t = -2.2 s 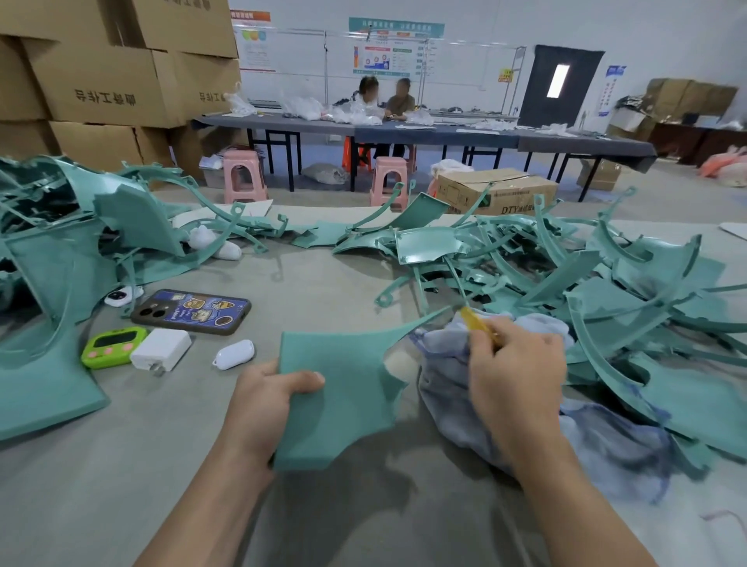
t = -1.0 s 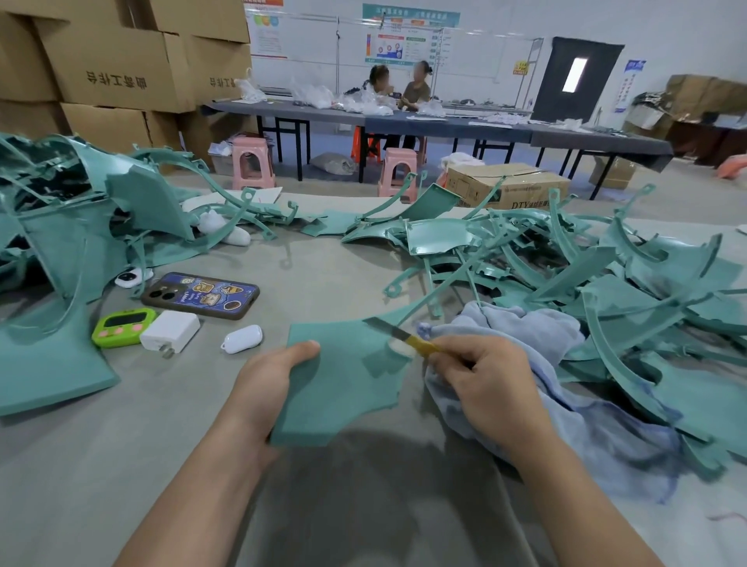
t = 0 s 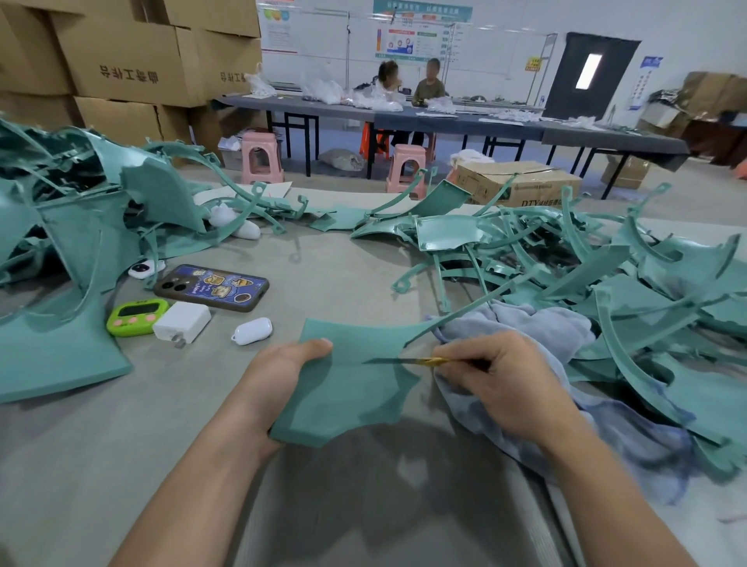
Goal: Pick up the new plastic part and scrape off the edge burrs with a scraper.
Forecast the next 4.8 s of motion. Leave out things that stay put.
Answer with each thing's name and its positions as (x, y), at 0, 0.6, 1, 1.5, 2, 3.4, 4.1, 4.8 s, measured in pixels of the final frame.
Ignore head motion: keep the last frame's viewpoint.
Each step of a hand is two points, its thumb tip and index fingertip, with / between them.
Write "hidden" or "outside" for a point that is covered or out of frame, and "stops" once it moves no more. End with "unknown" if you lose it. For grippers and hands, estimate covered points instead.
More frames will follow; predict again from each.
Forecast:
teal plastic part with curved arm: (347, 376) (332, 360) (329, 358) (328, 357) (325, 358) (339, 344) (346, 337) (370, 362)
yellow-handled scraper: (425, 361) (415, 346) (417, 353) (416, 349) (415, 346) (366, 374) (403, 336) (447, 314)
left hand: (332, 348)/(344, 358) (314, 336)/(321, 343) (311, 337)/(318, 343) (312, 338)/(320, 343) (312, 335)/(318, 341) (324, 346)/(325, 353) (318, 325)/(329, 319) (336, 333)/(349, 333)
right hand: (440, 362)/(424, 355) (432, 360)/(417, 362) (433, 366)/(417, 360) (433, 358)/(420, 360) (430, 363)/(428, 375) (386, 385)/(385, 401) (401, 358)/(390, 359) (442, 337)/(428, 342)

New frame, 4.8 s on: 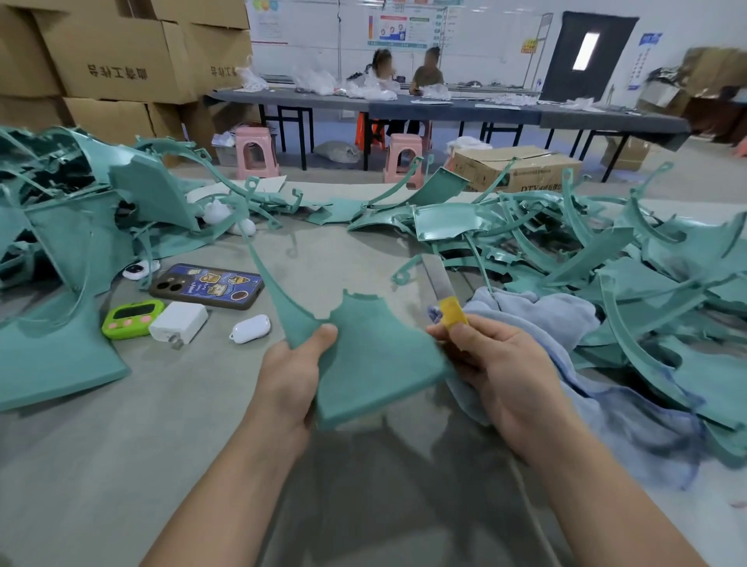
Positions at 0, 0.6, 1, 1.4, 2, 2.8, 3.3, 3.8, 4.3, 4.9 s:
teal plastic part with curved arm: (371, 357) (339, 335) (325, 326) (320, 328) (344, 314) (332, 317) (355, 330) (383, 368) (355, 312) (364, 324)
yellow-handled scraper: (448, 305) (436, 333) (425, 335) (423, 336) (379, 346) (410, 318) (459, 301) (440, 318) (438, 317) (475, 301)
left hand: (336, 328)/(349, 328) (302, 312)/(317, 317) (292, 310)/(302, 313) (285, 315)/(293, 313) (317, 338)/(313, 347) (302, 332)/(297, 347) (313, 325)/(322, 330) (353, 336)/(376, 333) (359, 348)/(357, 346) (322, 370)/(351, 310)
right hand: (444, 329)/(430, 335) (438, 350)/(426, 354) (427, 353)/(415, 358) (427, 355)/(415, 353) (394, 359)/(388, 356) (418, 341)/(413, 358) (463, 325)/(447, 343) (429, 345)/(418, 346) (431, 337)/(420, 336) (486, 314)/(484, 345)

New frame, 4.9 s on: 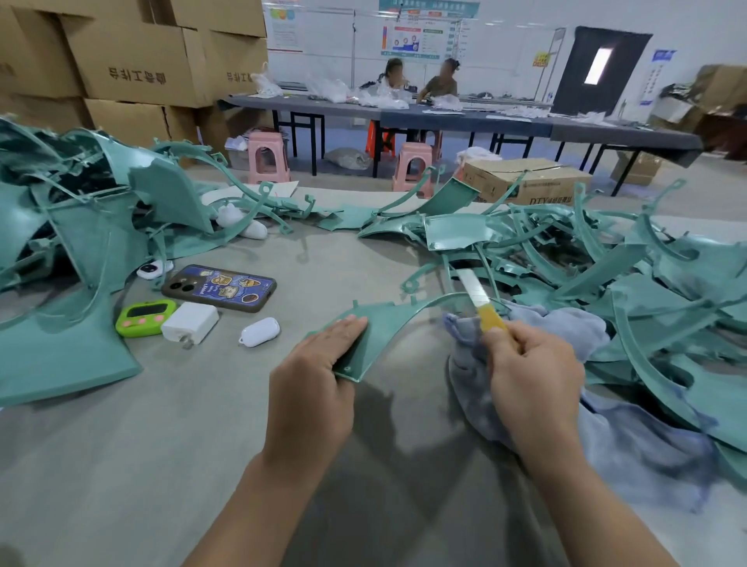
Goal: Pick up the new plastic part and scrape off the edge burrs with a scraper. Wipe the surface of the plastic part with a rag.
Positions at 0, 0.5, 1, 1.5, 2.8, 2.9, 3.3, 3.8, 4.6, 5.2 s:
teal plastic part with curved arm: (373, 331) (347, 322) (299, 307) (372, 334) (399, 351) (411, 351) (343, 352) (397, 381) (346, 345) (360, 380)
yellow-handled scraper: (487, 312) (512, 310) (414, 438) stops
light blue rag: (584, 403) (584, 403) (560, 382) (528, 346) (491, 320) (500, 314) (530, 328) (486, 376) (473, 386) (491, 365)
left hand: (330, 375)/(361, 317) (326, 349)/(341, 318) (288, 315)/(292, 311) (372, 339)/(387, 325) (394, 357)/(379, 374) (400, 362)/(394, 380) (327, 328)/(328, 322) (395, 349)/(368, 301) (323, 328)/(352, 322) (358, 352)/(386, 314)
right hand: (495, 325)/(493, 356) (520, 326)/(523, 359) (486, 338)/(496, 309) (449, 359)/(447, 311) (463, 291)/(471, 307) (500, 291)/(512, 304) (559, 297)/(576, 299) (475, 318)/(466, 320) (396, 426)/(363, 403) (435, 366)/(415, 335)

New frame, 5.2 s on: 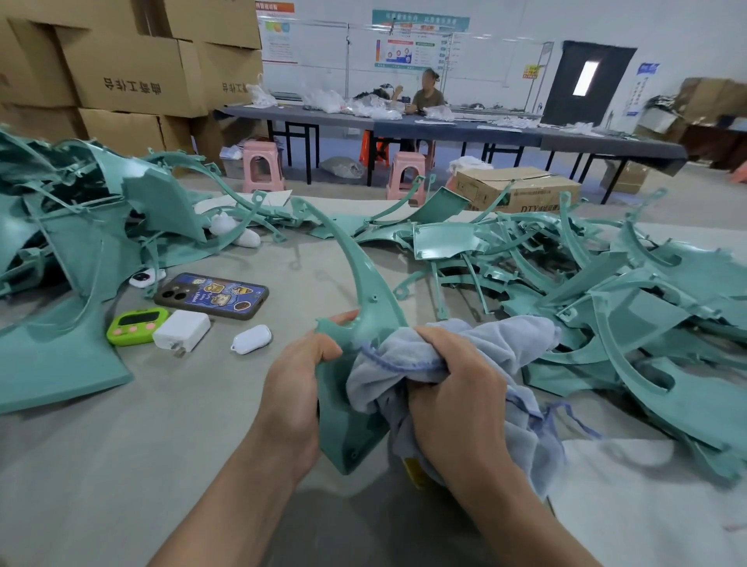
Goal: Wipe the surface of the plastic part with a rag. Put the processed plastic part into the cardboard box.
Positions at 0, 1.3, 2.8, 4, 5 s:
teal plastic part with curved arm: (348, 386) (374, 480) (393, 369) (437, 384) hidden
light blue rag: (473, 368) (483, 368) (481, 432) stops
left hand: (346, 357)/(374, 320) (384, 436)/(394, 412) (357, 349)/(360, 343) (375, 340)/(411, 336) unknown
right hand: (421, 371)/(401, 341) (468, 323)/(464, 319) (421, 362)/(408, 353) (477, 345)/(461, 332) unknown

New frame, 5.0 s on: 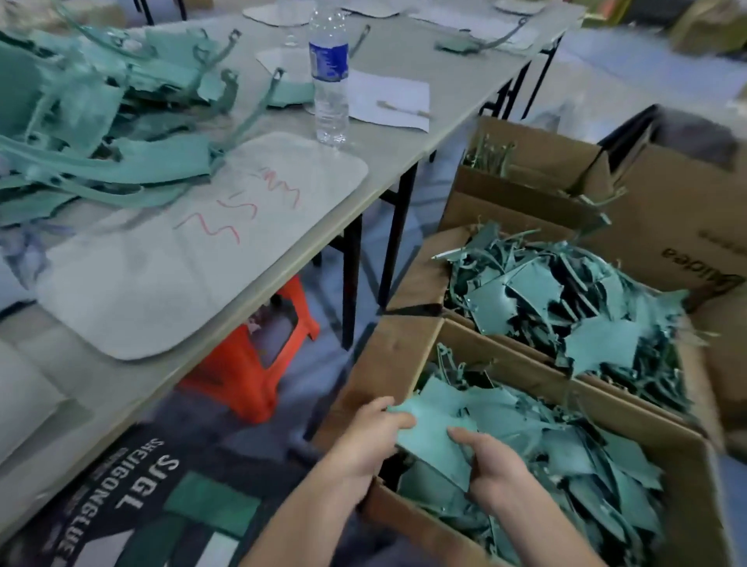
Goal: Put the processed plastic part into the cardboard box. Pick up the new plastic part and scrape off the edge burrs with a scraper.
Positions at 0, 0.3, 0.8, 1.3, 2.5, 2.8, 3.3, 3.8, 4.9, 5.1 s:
light blue rag: (14, 275) (14, 275) (14, 275) (14, 275) (14, 275) outside outside stops
left hand: (413, 419)/(404, 400) (417, 415)/(410, 394) (339, 292)/(337, 300) outside outside outside outside outside outside outside
right hand: (441, 435)/(431, 435) (447, 471)/(457, 484) (356, 300)/(340, 298) (51, 227)/(66, 146) outside outside outside outside outside outside

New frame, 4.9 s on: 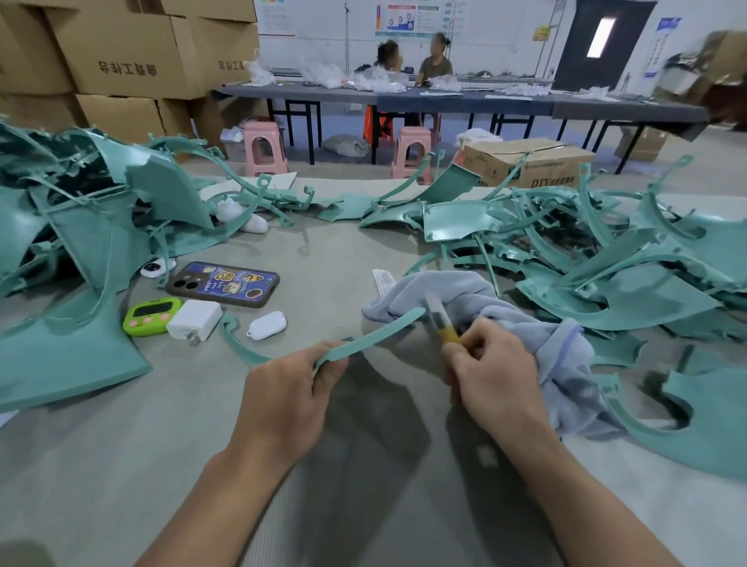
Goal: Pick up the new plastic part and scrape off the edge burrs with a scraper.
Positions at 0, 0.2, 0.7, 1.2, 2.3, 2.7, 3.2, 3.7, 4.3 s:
yellow-handled scraper: (447, 332) (456, 326) (448, 331) (433, 336) (451, 331) (406, 375) (420, 362) (462, 327) (465, 332)
teal plastic part with curved arm: (356, 345) (365, 342) (377, 346) (357, 349) (336, 369) (344, 408) (334, 398) stops
left hand: (343, 345)/(350, 338) (342, 356)/(355, 335) (322, 345)/(313, 294) (322, 353)/(331, 345) (313, 354)/(322, 346) (341, 374)/(342, 361) (324, 366)/(338, 369) (323, 374)/(332, 374) (320, 373)/(327, 370)
right hand: (448, 343)/(457, 356) (450, 337)/(455, 353) (438, 349)/(464, 354) (425, 355)/(442, 361) (446, 348)/(463, 357) (399, 384)/(420, 388) (430, 363)/(447, 372) (469, 331)/(485, 350) (465, 336)/(480, 352)

